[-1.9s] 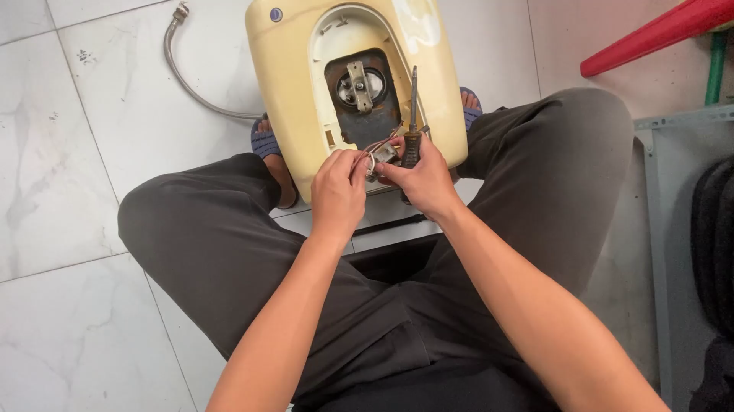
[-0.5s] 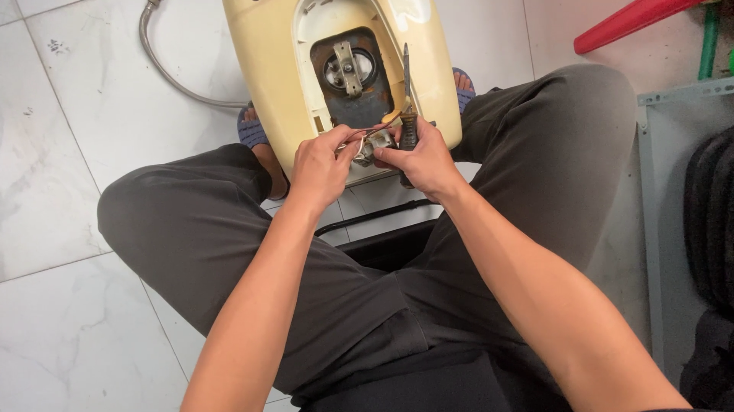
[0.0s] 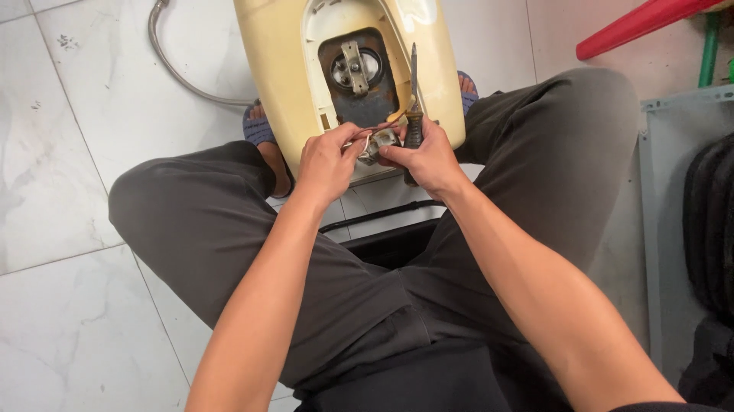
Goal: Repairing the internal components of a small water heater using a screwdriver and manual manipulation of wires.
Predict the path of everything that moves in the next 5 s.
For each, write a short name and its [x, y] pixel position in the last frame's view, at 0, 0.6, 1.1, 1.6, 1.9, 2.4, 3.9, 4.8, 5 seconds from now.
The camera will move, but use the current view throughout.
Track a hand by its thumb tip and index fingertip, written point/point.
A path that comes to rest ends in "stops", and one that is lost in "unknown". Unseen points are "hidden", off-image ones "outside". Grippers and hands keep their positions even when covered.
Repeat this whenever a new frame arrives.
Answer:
black-handled screwdriver: [414, 114] [401, 120] [402, 122] [401, 120] [414, 110] [446, 123] [448, 147] [433, 153] [433, 152]
left hand: [358, 141]/[366, 141] [355, 143]/[356, 143] [359, 145]/[365, 137] [354, 142]/[361, 135] [338, 108]/[344, 94] [370, 134]/[368, 121] [386, 160]/[376, 120] [392, 152]/[382, 113] [396, 151]/[383, 111]
right hand: [380, 148]/[402, 138] [369, 151]/[393, 141] [366, 152]/[391, 141] [368, 150]/[391, 142] [379, 132]/[401, 133] [425, 142]/[437, 151] [450, 185]/[460, 149] [440, 178]/[446, 149] [437, 180]/[447, 148]

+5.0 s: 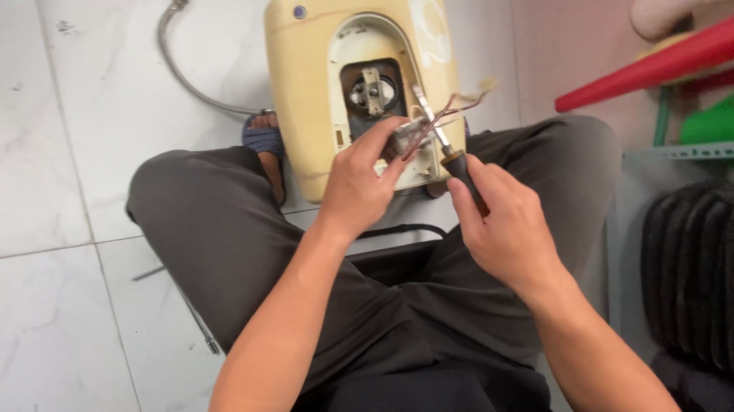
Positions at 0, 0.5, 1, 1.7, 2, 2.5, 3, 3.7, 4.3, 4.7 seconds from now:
black-handled screwdriver: [450, 156] [463, 114] [409, 64] [391, 46] [388, 49] [414, 18] [397, 45] [405, 45] [431, 28] [431, 31]
grey thermostat with wires: [408, 137] [404, 115] [367, 64] [362, 40] [356, 46] [365, 43] [367, 48] [377, 51] [381, 49] [380, 40]
left hand: [415, 154]/[411, 118] [412, 137]/[401, 99] [373, 82]/[353, 51] [364, 55]/[352, 19] [360, 63]/[349, 25] [368, 60]/[355, 21] [367, 66]/[356, 28] [379, 76]/[367, 35] [379, 69]/[366, 31] [381, 61]/[371, 21]
right hand: [453, 179]/[461, 154] [460, 144]/[472, 113] [418, 94]/[415, 61] [404, 73]/[395, 63] [405, 69]/[397, 63] [419, 46]/[413, 31] [410, 70]/[409, 78] [416, 70]/[412, 70] [438, 55]/[427, 41] [439, 57]/[426, 55]

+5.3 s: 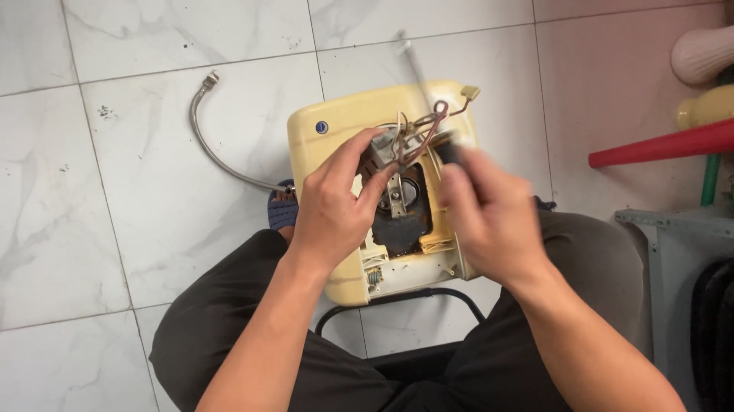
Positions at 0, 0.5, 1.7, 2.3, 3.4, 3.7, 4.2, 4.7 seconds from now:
black-handled screwdriver: [440, 141] [423, 157] [438, 168] [497, 145] [446, 179] [442, 180] [412, 182] [408, 182]
grey thermostat with wires: [392, 148] [394, 151] [363, 137] [385, 183] [390, 203] [388, 207] [377, 193] [373, 190]
left hand: [395, 166]/[380, 127] [392, 170]/[382, 133] [365, 156]/[346, 123] [380, 192]/[364, 154] [396, 204]/[389, 175] [393, 203]/[387, 177] [371, 170]/[374, 168] [373, 167]/[379, 160]
right hand: [449, 170]/[435, 182] [430, 189]/[423, 178] [458, 195]/[439, 207] [442, 187]/[483, 172] [401, 227]/[427, 183] [395, 230]/[425, 190] [369, 205]/[400, 183] [367, 207]/[400, 182]

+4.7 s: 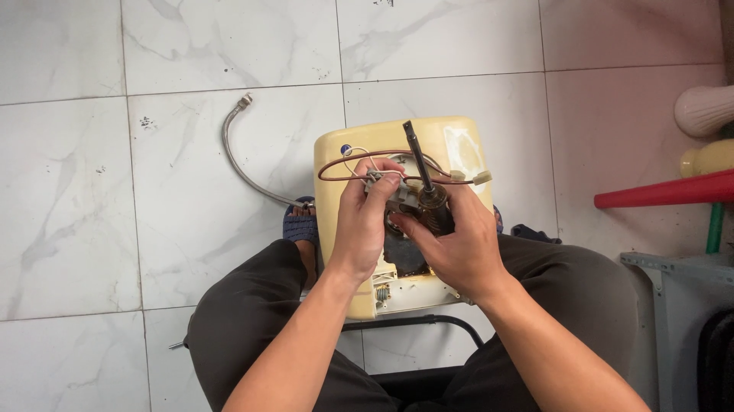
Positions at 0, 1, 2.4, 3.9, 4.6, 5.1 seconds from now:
black-handled screwdriver: [430, 192] [454, 165] [467, 212] [422, 217] [419, 217] [416, 218]
grey thermostat with wires: [398, 197] [417, 193] [417, 234] [401, 233] stops
left hand: [401, 175]/[405, 171] [422, 199]/[414, 171] [367, 210]/[365, 200] [380, 208]/[377, 212] [378, 201]/[378, 207] [374, 196]/[371, 192]
right hand: [391, 212]/[423, 192] [426, 211]/[450, 186] [425, 240]/[453, 228] [409, 243]/[421, 245] stops

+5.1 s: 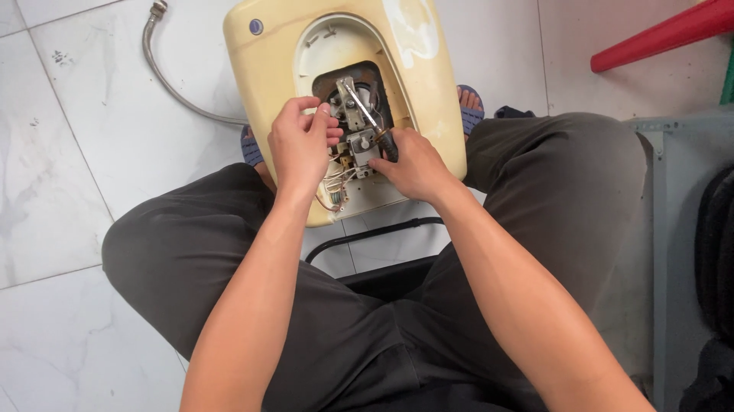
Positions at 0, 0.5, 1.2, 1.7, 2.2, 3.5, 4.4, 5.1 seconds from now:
left hand: [322, 107]/[321, 105] [327, 112]/[329, 116] [326, 120]/[331, 129] [325, 113]/[330, 124] [331, 118]/[324, 124] [318, 99]/[321, 116] [316, 92]/[321, 108] [311, 100]/[306, 109]

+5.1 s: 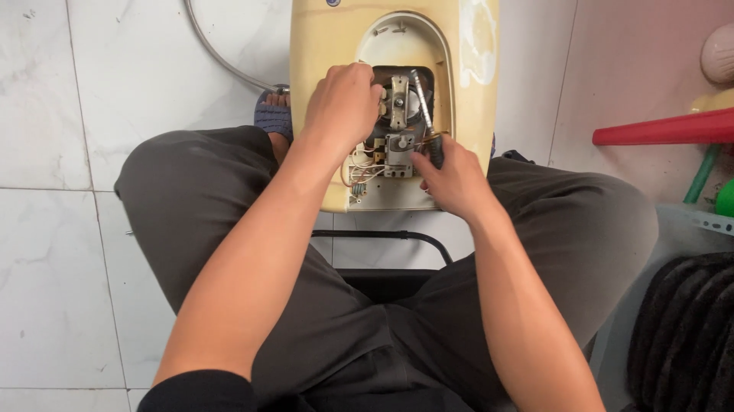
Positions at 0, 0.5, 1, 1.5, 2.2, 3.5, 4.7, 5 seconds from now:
black-handled screwdriver: [431, 134] [434, 131] [423, 134] [421, 134] [419, 134] [416, 134] [426, 126] [425, 125]
left hand: [371, 92]/[363, 99] [360, 142]/[354, 143] [362, 142]/[367, 133] [333, 164]/[340, 161] [348, 185]/[352, 183] [366, 173]/[360, 179] [378, 167]/[373, 186] [381, 161]/[377, 185]

